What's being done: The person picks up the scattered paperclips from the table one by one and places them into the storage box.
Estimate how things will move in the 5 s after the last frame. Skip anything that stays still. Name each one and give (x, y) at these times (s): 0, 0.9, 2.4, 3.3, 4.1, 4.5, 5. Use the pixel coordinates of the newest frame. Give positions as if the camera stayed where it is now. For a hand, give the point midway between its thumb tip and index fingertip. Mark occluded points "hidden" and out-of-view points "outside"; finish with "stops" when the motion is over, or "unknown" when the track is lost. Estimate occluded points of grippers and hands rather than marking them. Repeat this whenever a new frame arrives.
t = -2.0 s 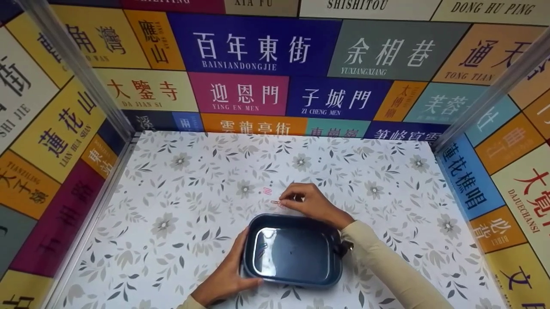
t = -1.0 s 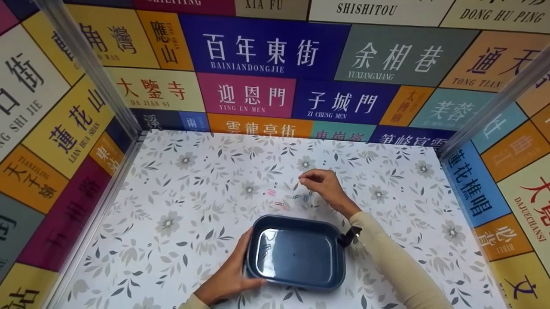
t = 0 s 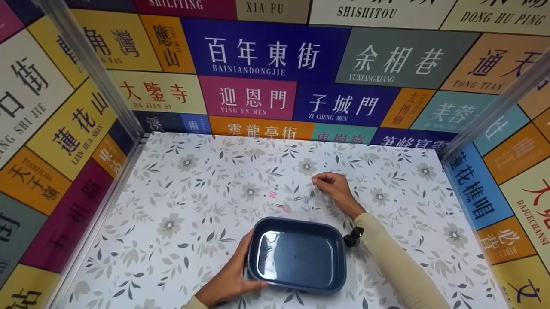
green paperclip: (311, 195) (311, 195) (311, 195) (310, 197) (313, 196) (312, 196) (298, 203)
right hand: (318, 175) (313, 186) (317, 192) (314, 197) (321, 191) (317, 189) (303, 197)

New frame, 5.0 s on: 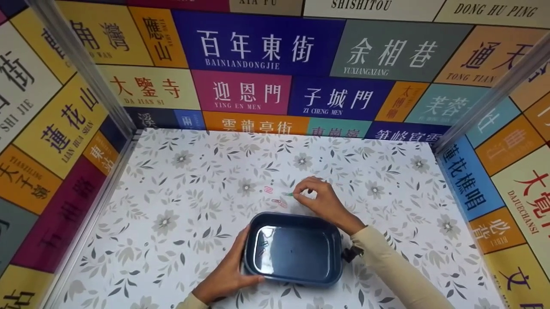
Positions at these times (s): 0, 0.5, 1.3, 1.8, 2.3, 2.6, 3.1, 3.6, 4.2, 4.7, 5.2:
green paperclip: (294, 197) (277, 215) (267, 230) (268, 236) (265, 239) (264, 242) stops
right hand: (299, 191) (281, 208) (271, 221) (273, 225) (273, 232) (273, 234) (271, 235) (272, 226) (286, 199) (299, 182) (310, 169)

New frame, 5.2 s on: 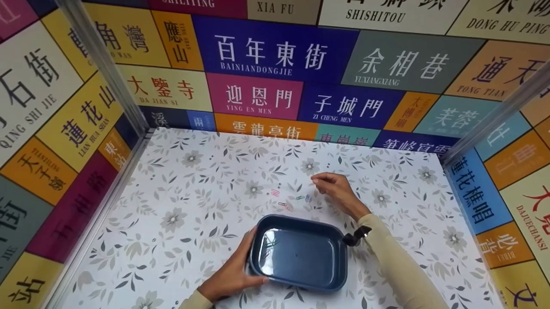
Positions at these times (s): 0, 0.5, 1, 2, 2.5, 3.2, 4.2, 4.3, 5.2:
blue paperclip: (308, 198) (308, 198) (308, 198) (308, 198) (308, 199) (310, 198) (302, 204) (300, 205) (281, 222)
right hand: (318, 174) (319, 183) (311, 191) (312, 193) (313, 196) (317, 192) (307, 199) (305, 199) (286, 214)

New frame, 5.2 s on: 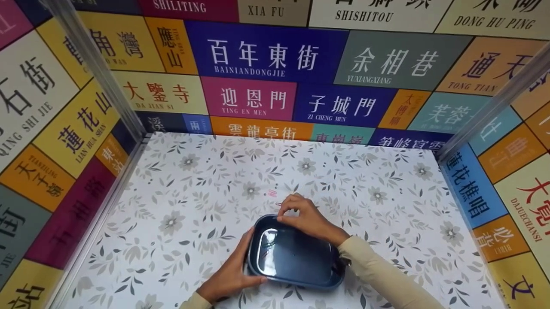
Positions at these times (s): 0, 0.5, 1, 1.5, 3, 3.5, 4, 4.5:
blue paperclip: (278, 221) (274, 229) (269, 240) (267, 251) stops
right hand: (283, 214) (278, 221) (274, 232) (272, 244) (275, 230) (288, 205) (294, 196) (302, 187)

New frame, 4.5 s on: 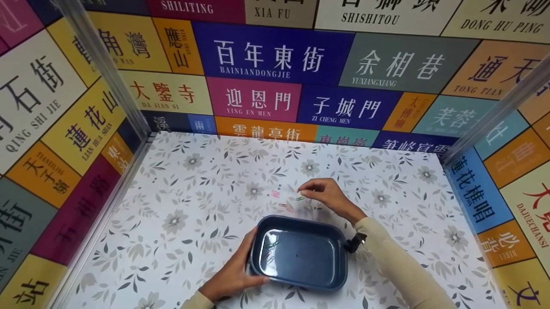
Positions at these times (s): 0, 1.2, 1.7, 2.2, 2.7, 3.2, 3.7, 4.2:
green paperclip: (300, 198) (300, 198) (300, 198) (300, 198) (302, 198) (305, 199) (318, 197) (316, 202)
right hand: (305, 188) (308, 191) (308, 193) (307, 195) (309, 196) (311, 196) (324, 193) (321, 197)

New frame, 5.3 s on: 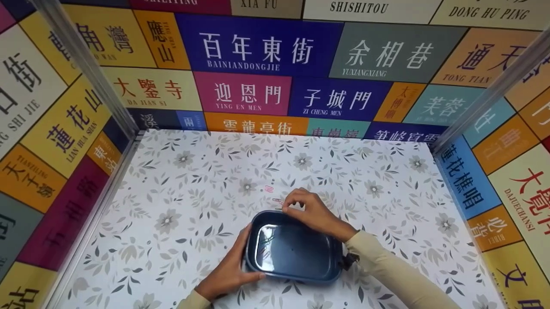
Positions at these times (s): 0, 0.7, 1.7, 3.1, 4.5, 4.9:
green paperclip: (284, 214) (274, 221) (266, 232) (266, 250) stops
right hand: (287, 206) (278, 213) (271, 224) (271, 243) (284, 205) (289, 195)

